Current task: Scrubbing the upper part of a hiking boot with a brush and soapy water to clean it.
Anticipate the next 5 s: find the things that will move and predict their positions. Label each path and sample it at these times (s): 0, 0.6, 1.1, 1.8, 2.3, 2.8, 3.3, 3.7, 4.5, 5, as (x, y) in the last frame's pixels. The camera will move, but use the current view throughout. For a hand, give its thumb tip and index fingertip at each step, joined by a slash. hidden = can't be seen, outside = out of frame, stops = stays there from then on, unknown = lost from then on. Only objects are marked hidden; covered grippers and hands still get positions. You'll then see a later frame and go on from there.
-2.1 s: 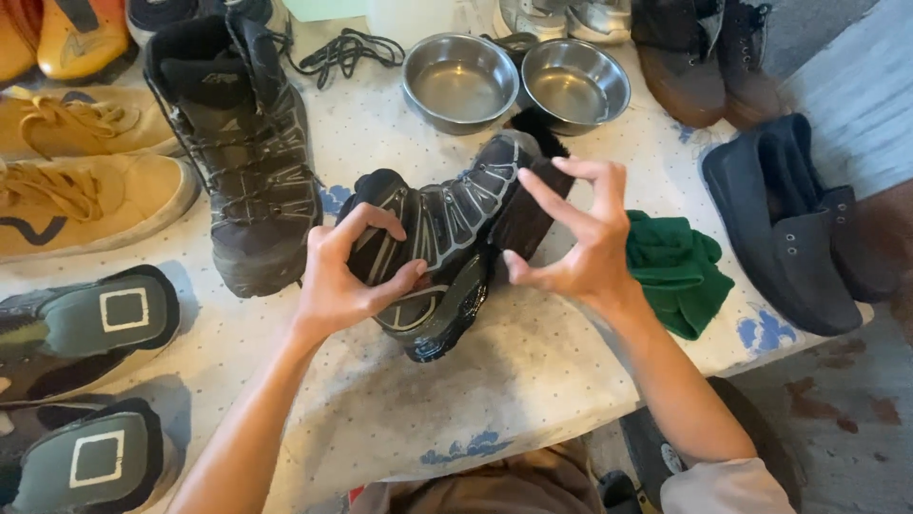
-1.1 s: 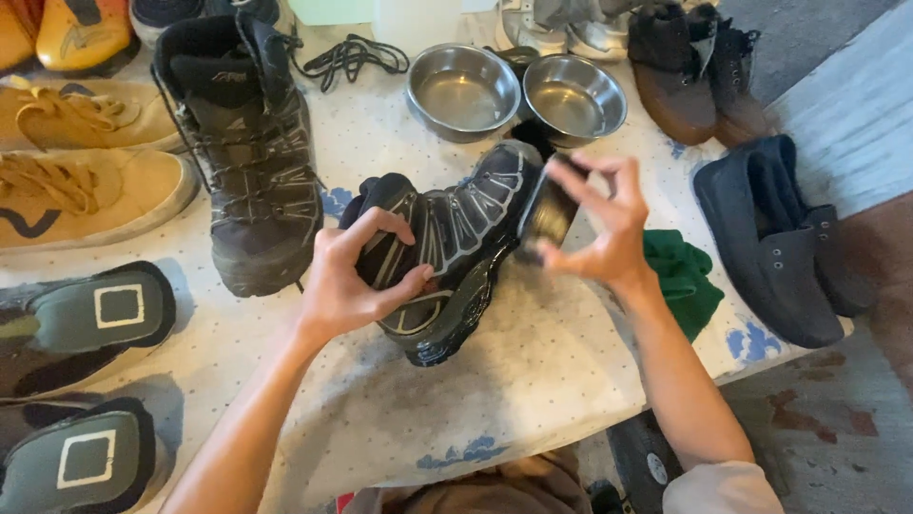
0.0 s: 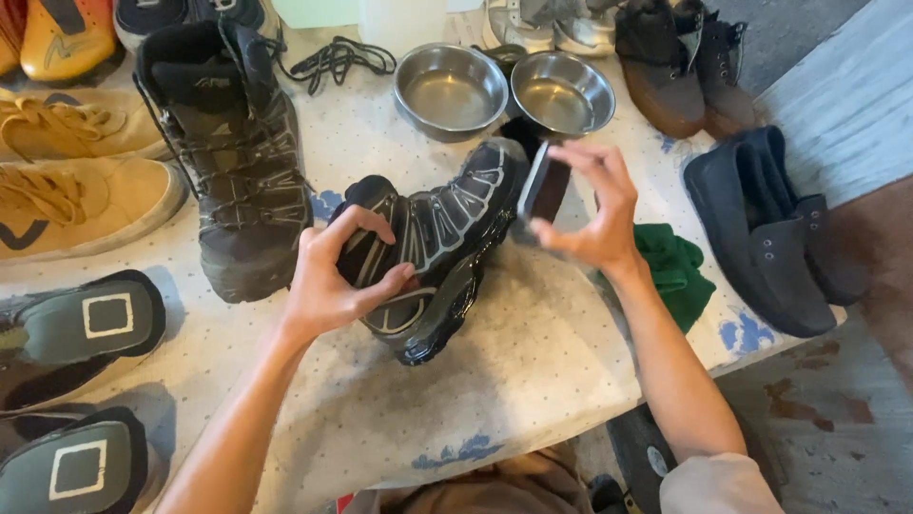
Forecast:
dark wooden scrub brush with white bristles: (542, 190) (534, 191) (542, 191) (542, 213) (540, 201) (518, 232) (499, 260) (479, 292) (491, 304) (495, 275)
left hand: (415, 265)/(394, 237) (415, 265)/(393, 239) (420, 269)/(402, 244) (424, 271)/(406, 246) (422, 275)/(402, 246) (418, 268)/(399, 241) (418, 269)/(398, 243) (420, 272)/(398, 244) (427, 276)/(411, 248) (429, 274)/(412, 257)
right hand: (527, 232)/(551, 158) (517, 239)/(543, 164) (523, 225)/(541, 155) (534, 255)/(528, 172) (507, 242)/(534, 169) (487, 262)/(516, 200) (473, 294)/(497, 229) (461, 327)/(476, 251) (453, 350)/(478, 271) (463, 322)/(492, 249)

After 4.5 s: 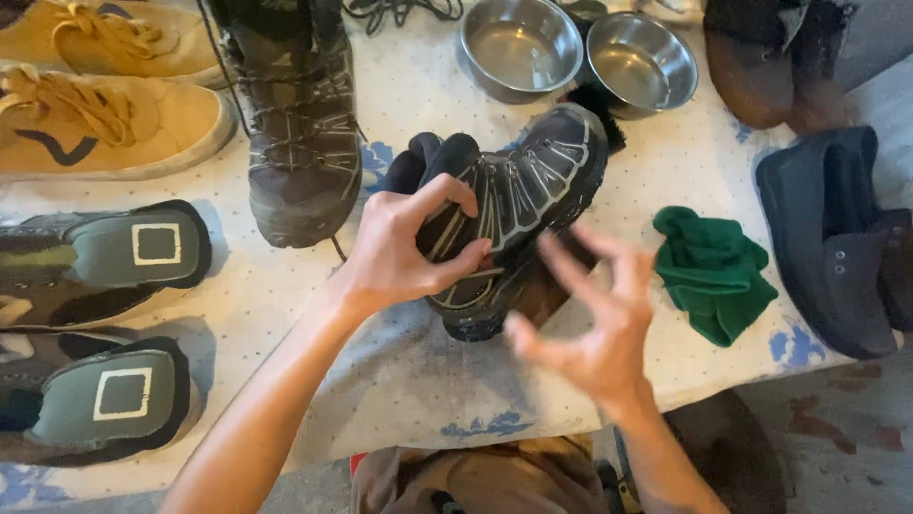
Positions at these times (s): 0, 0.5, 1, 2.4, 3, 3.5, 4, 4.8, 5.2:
dark wooden scrub brush with white bristles: (551, 281) (561, 252) (524, 311) (534, 317) (527, 322) (524, 328) (525, 321) (555, 313) (519, 341)
right hand: (502, 323)/(541, 245) (518, 296)/(563, 223) (476, 346)/(526, 268) (474, 341)/(527, 281) (465, 342)/(523, 294) (466, 346)/(521, 298) (469, 352)/(518, 289) (491, 347)/(542, 290) (478, 369)/(523, 320)

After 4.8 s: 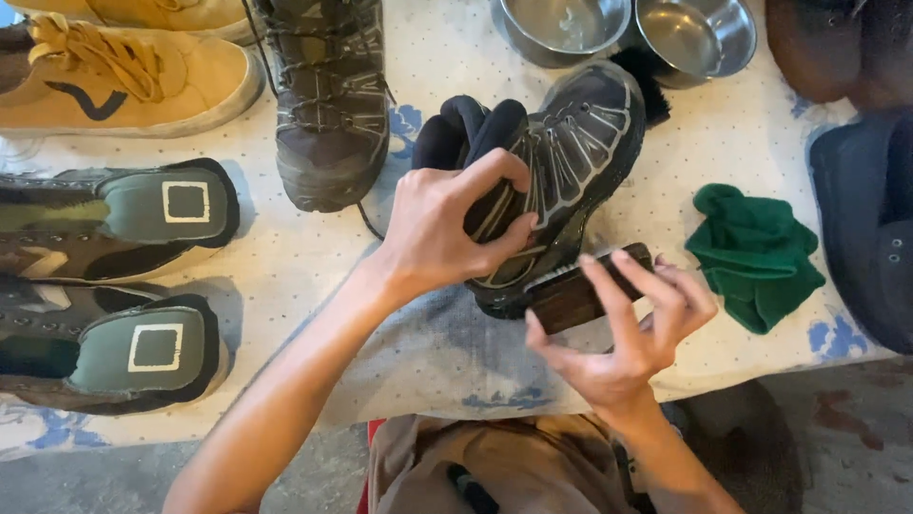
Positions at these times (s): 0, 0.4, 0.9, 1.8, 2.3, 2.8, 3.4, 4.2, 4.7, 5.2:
dark wooden scrub brush with white bristles: (586, 290) (546, 317) (601, 263) (608, 237) (572, 269) (576, 264) (560, 272) (580, 255) (577, 255) (560, 284)
left hand: (531, 215)/(523, 193) (528, 213)/(515, 191) (527, 213)/(514, 190) (525, 214)/(514, 181) (520, 214)/(509, 180) (521, 218)/(509, 183) (529, 214)/(516, 179) (529, 215)/(518, 179) (526, 213)/(510, 188) (526, 213)/(511, 187)
right hand: (517, 321)/(574, 266) (502, 343)/(551, 295) (534, 311)/(588, 242) (555, 282)/(593, 222) (541, 301)/(566, 232) (539, 303)/(564, 226) (523, 299)/(551, 230) (522, 290)/(556, 224) (525, 287)/(571, 219) (507, 305)/(552, 245)

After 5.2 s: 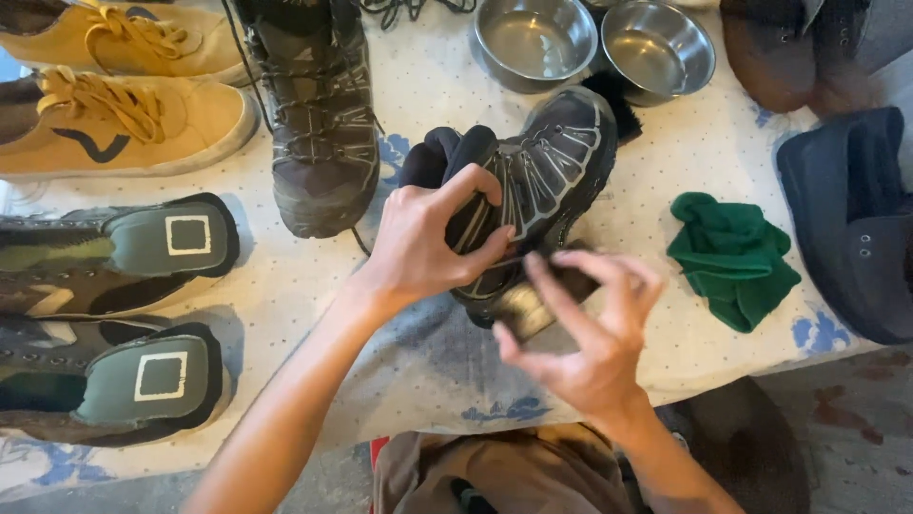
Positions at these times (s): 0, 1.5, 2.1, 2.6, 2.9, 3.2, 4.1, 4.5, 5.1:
dark wooden scrub brush with white bristles: (546, 296) (578, 235) (595, 224) (615, 207) (616, 204) (605, 206) (625, 182) (612, 197) (635, 172)
right hand: (498, 319)/(536, 259) (543, 263)/(577, 200) (561, 245)/(596, 185) (564, 238)/(597, 178) (572, 229)/(608, 169) (562, 235)/(596, 174) (587, 208)/(611, 149) (567, 229)/(589, 167) (586, 206)/(609, 144)

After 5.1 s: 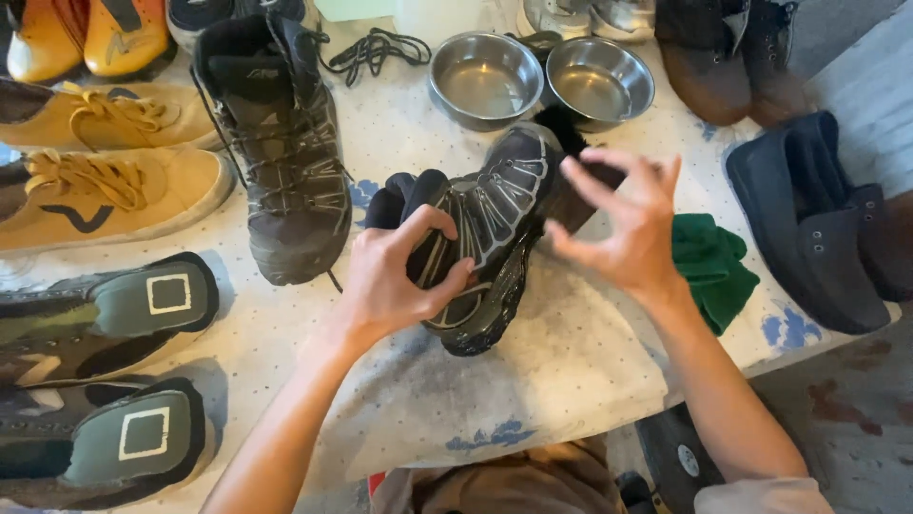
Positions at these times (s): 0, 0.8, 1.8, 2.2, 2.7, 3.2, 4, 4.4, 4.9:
black hiking boot with grey stripes, unlaced: (472, 231) (468, 228) (457, 225) stops
dark wooden scrub brush with white bristles: (581, 194) (589, 147) (560, 155) (541, 183) (558, 157) (513, 250) (515, 253) (496, 300) (500, 335)
left hand: (469, 265)/(454, 239) (466, 262)/(450, 240) (435, 245)/(417, 226) (427, 245)/(410, 227) (434, 248)/(418, 231) (439, 247)/(418, 225) (436, 249)/(415, 236) (443, 251)/(422, 237) (449, 252)/(430, 237)
right hand: (542, 229)/(553, 171) (566, 184)/(572, 130) (538, 198)/(540, 134) (512, 244)/(514, 188) (540, 206)/(541, 142) (506, 274)/(502, 216) (481, 309)/(490, 245) (453, 342)/(460, 301) (452, 369)/(478, 315)

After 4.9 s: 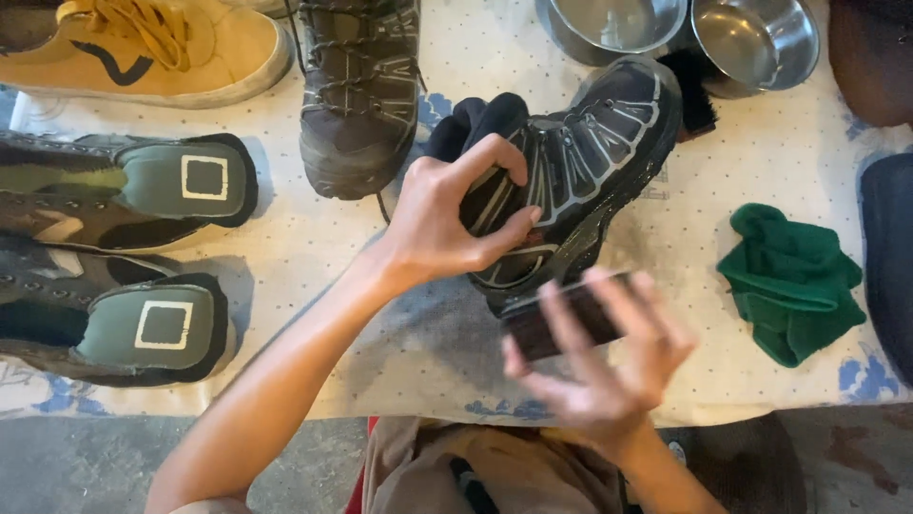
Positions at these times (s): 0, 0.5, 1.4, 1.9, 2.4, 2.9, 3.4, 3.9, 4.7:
dark wooden scrub brush with white bristles: (568, 317) (539, 329) (582, 299) (596, 285) (615, 278) (616, 245) (652, 202) (676, 151) (648, 227)
right hand: (500, 338)/(550, 289) (484, 341)/(533, 295) (551, 330)/(592, 274) (568, 324)/(612, 269) (547, 331)/(603, 274) (579, 293)/(624, 229) (612, 247)/(655, 193) (616, 204)/(667, 148) (603, 272)/(648, 223)

